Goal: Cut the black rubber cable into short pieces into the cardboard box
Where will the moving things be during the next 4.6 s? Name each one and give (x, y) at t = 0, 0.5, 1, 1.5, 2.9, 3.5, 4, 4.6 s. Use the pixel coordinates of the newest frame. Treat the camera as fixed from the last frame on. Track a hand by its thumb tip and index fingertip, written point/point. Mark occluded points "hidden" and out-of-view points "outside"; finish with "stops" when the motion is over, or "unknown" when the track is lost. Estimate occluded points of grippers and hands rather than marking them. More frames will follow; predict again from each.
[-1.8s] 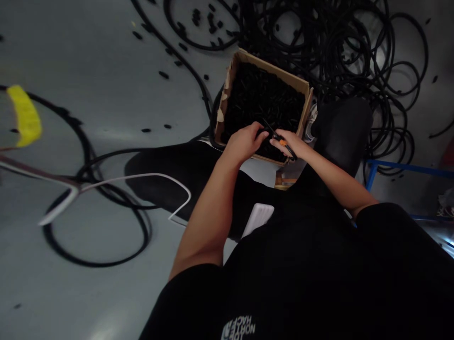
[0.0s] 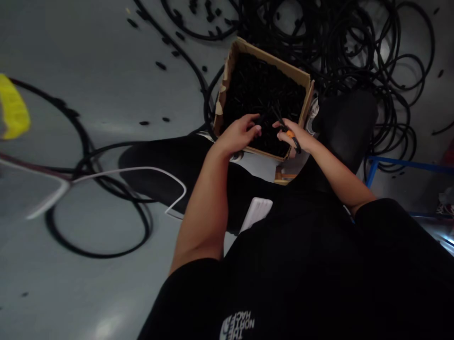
black and orange scissors: (285, 128) (279, 135) (280, 133) (284, 130) (277, 130) (277, 130) (279, 132) (284, 134)
long black rubber cable: (260, 119) (265, 128) (261, 122) (254, 115) (261, 120) (259, 120) (260, 120) (256, 119)
left hand: (260, 127)/(260, 126) (270, 134)/(266, 128) (267, 124)/(264, 123) (256, 119)/(257, 114) (265, 124)/(262, 115) (268, 123)/(264, 119) (265, 123)/(264, 124) (261, 122)/(259, 121)
right hand: (275, 134)/(274, 130) (268, 137)/(277, 138) (265, 135)/(274, 137) (273, 136)/(275, 135) (263, 134)/(275, 143) (266, 133)/(277, 141) (270, 136)/(278, 139) (275, 138)/(284, 138)

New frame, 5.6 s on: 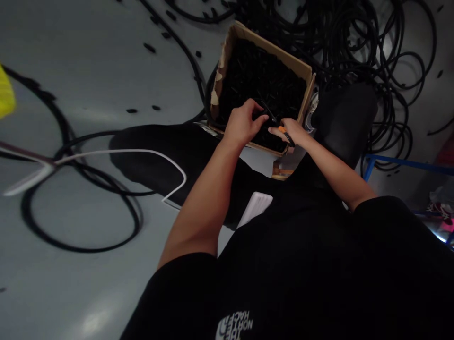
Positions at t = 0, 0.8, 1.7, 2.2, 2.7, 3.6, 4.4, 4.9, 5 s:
black and orange scissors: (278, 126) (281, 129) (285, 111) (288, 108) (287, 109) (277, 129) (279, 128) (281, 128) (281, 122)
long black rubber cable: (260, 113) (269, 116) (264, 120) (257, 100) (256, 101) (263, 118) (258, 112) (260, 115) (255, 109)
left hand: (270, 116)/(264, 109) (265, 118)/(264, 123) (269, 126)/(265, 119) (262, 101)/(256, 99) (268, 101)/(262, 102) (267, 123)/(266, 119) (261, 112)/(260, 117) (264, 114)/(261, 117) (258, 107)/(255, 109)
right hand: (269, 130)/(278, 132) (271, 135)/(273, 127) (265, 107)/(279, 120) (267, 103)/(265, 113) (262, 95)/(256, 119) (258, 134)/(273, 135) (270, 131)/(278, 135) (270, 138)/(275, 134) (268, 134)/(282, 131)

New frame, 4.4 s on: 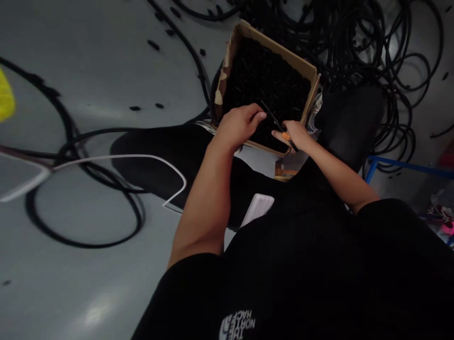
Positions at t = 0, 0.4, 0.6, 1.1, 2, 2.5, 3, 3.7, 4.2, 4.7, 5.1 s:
black and orange scissors: (282, 129) (284, 130) (284, 124) (281, 132) (283, 127) (287, 122) (278, 128) (278, 122) (275, 144) (270, 137) (272, 137)
long black rubber cable: (261, 113) (264, 116) (259, 111) (259, 113) (265, 114) (256, 108) (258, 112) (259, 109) (254, 127) (252, 121) (249, 118)
left hand: (264, 113)/(263, 118) (267, 116)/(264, 119) (261, 109)/(259, 110) (267, 118)/(260, 109) (273, 115)/(266, 115) (263, 112)/(262, 104) (271, 116)/(260, 104) (269, 113)/(264, 107) (260, 128)/(254, 131) (254, 119)/(252, 128) (250, 121)/(250, 124)
right hand: (273, 132)/(281, 136) (272, 140)/(278, 136) (271, 135)/(285, 133) (275, 140)/(276, 132) (274, 131)/(282, 127) (275, 130)/(283, 129) (270, 134)/(277, 133) (266, 125)/(278, 129) (263, 142)/(270, 137) (259, 139)/(266, 134) (263, 140)/(270, 140)

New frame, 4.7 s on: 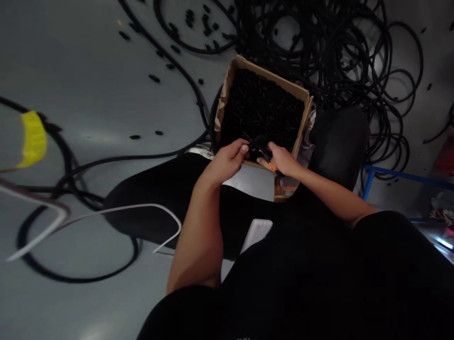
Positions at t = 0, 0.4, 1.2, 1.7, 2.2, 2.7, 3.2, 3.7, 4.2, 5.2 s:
black and orange scissors: (267, 159) (270, 158) (272, 158) (273, 145) (277, 147) (274, 150) (276, 150) (279, 152) (276, 152) (275, 148)
long black rubber cable: (250, 147) (247, 144) (242, 139) (257, 156) (240, 129) (257, 142) (255, 139) (250, 138) (255, 141) (254, 135)
left hand: (251, 146)/(250, 153) (247, 147)/(248, 149) (245, 142)/(243, 141) (265, 161)/(258, 155) (244, 137)/(245, 129) (260, 147)/(258, 141) (260, 144)/(257, 136) (258, 144)/(256, 133) (263, 147)/(255, 128) (270, 136)/(256, 130)
right hand: (257, 162)/(263, 156) (261, 162)/(268, 161) (264, 161)/(271, 160) (261, 151)/(267, 153) (265, 154)/(267, 148) (259, 155)/(267, 151) (265, 155)/(277, 156) (268, 159)/(272, 154) (267, 158)/(270, 153) (258, 151)/(275, 151)

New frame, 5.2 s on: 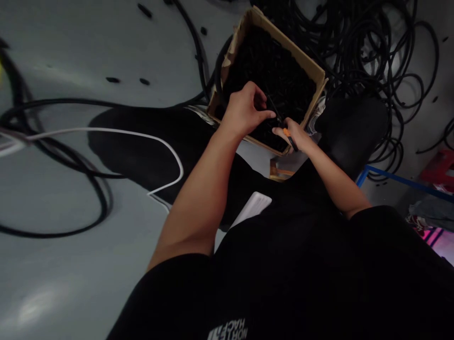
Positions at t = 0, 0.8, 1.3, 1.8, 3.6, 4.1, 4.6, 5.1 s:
black and orange scissors: (282, 126) (283, 129) (287, 128) hidden outside outside (284, 149) (296, 135)
long black rubber cable: (262, 107) (264, 111) (267, 112) (268, 114) hidden outside (262, 87) (263, 51)
left hand: (279, 111)/(265, 101) (274, 117)/(268, 112) (275, 118)/(272, 111) (278, 119)/(273, 111) (266, 123)/(266, 116) (274, 94)/(273, 98) (279, 110)/(271, 104) (271, 71)/(271, 70)
right hand: (263, 125)/(281, 129) (273, 130)/(285, 134) (267, 130)/(281, 130) unknown

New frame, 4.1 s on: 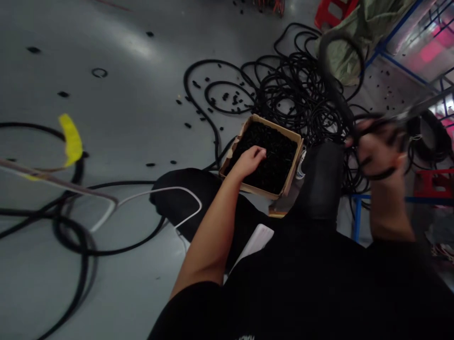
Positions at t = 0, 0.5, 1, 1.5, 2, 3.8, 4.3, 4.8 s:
black and orange scissors: (394, 127) (278, 186) (286, 174) (281, 160) (279, 164) (275, 160) (285, 159) (276, 133)
long black rubber cable: (337, 94) (258, 148) (257, 131) (251, 135) (260, 140) (257, 141) (255, 140) (257, 135)
left hand: (266, 150)/(266, 154) (270, 158)/(265, 157) (263, 139)/(263, 139) (259, 150)/(257, 147) (262, 152)/(264, 149) (265, 149)/(263, 144) (262, 149)/(260, 142) (273, 144)/(265, 146)
right hand: (341, 140)/(345, 137) (266, 198)/(272, 190) (276, 178)/(286, 169) (273, 163)/(281, 156) (276, 171)/(279, 165) (272, 163)/(274, 162) (285, 160)/(284, 159) (257, 141)/(263, 140)

